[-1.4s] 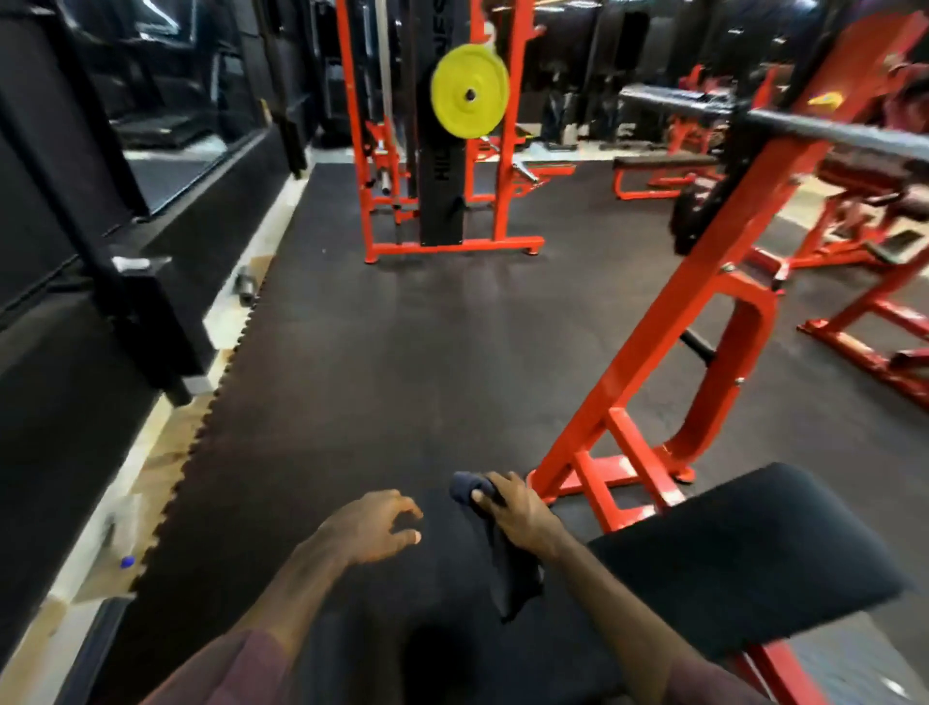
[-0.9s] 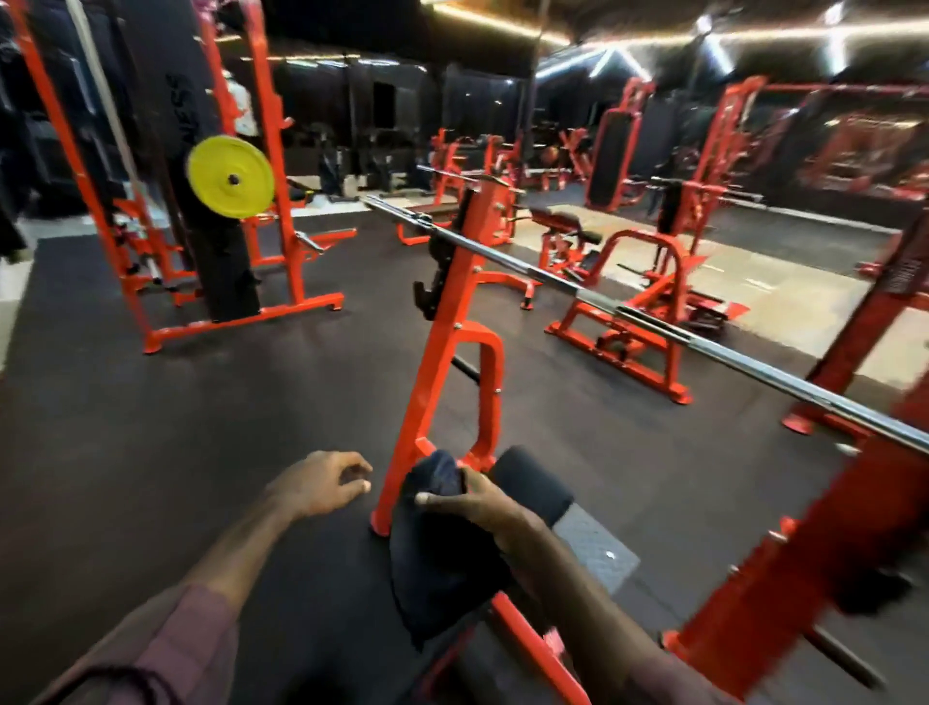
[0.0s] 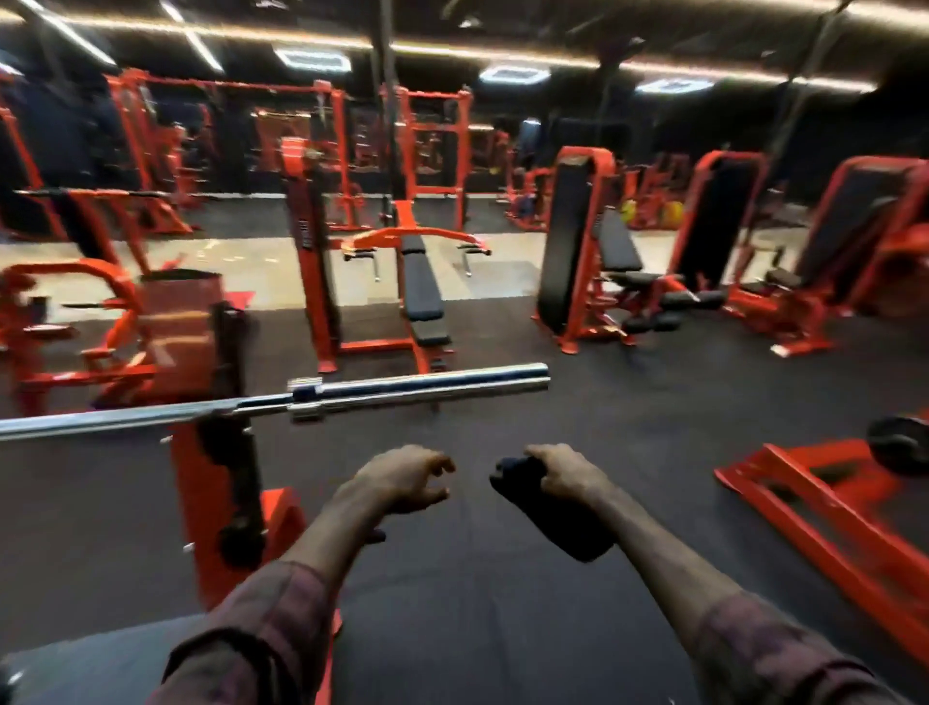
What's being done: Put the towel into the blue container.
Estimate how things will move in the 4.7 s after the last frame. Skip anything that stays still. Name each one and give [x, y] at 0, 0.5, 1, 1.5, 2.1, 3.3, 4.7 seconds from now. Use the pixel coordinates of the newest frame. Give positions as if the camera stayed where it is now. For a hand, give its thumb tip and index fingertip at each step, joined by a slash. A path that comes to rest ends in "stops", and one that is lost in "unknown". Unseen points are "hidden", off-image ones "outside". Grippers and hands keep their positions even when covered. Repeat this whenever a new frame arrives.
dark blue-gray towel: [555, 512] [749, 446] [820, 348] [828, 300] [854, 288] outside outside
left hand: [457, 489]/[461, 465] [674, 409]/[679, 393] [750, 311]/[756, 301] [768, 269]/[775, 261] [806, 257]/[815, 253] [918, 229]/[927, 226] outside
right hand: [553, 477]/[535, 464] [763, 422]/[738, 407] [834, 327]/[812, 316] [838, 284]/[825, 276] [866, 274]/[856, 269] outside outside

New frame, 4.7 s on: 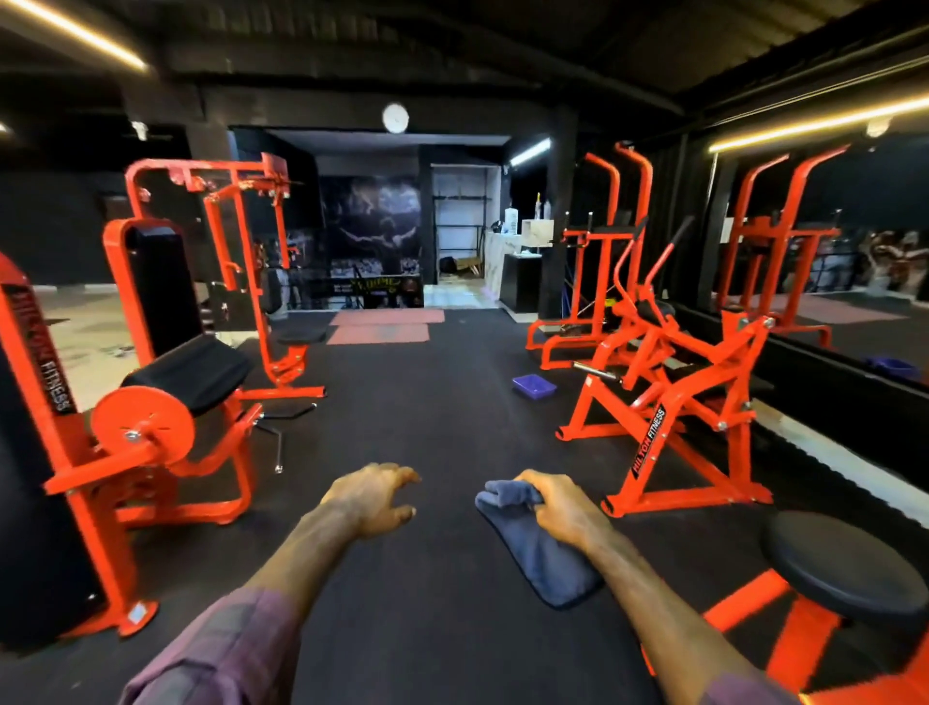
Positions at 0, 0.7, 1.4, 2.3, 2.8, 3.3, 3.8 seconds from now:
dark blue-gray towel: [539, 544] [479, 365] [485, 319] [507, 301] [522, 306] [530, 335] [536, 373]
left hand: [415, 514]/[420, 480] [419, 349]/[423, 339] [448, 305]/[450, 301] [485, 290]/[488, 292] [506, 298]/[507, 302] [519, 330]/[522, 331] [516, 357]/[519, 358]
right hand: [541, 509]/[516, 504] [472, 339]/[469, 345] [480, 306]/[481, 309] [504, 289]/[505, 292] [516, 295]/[519, 301] [527, 329]/[529, 334] [529, 374]/[532, 374]

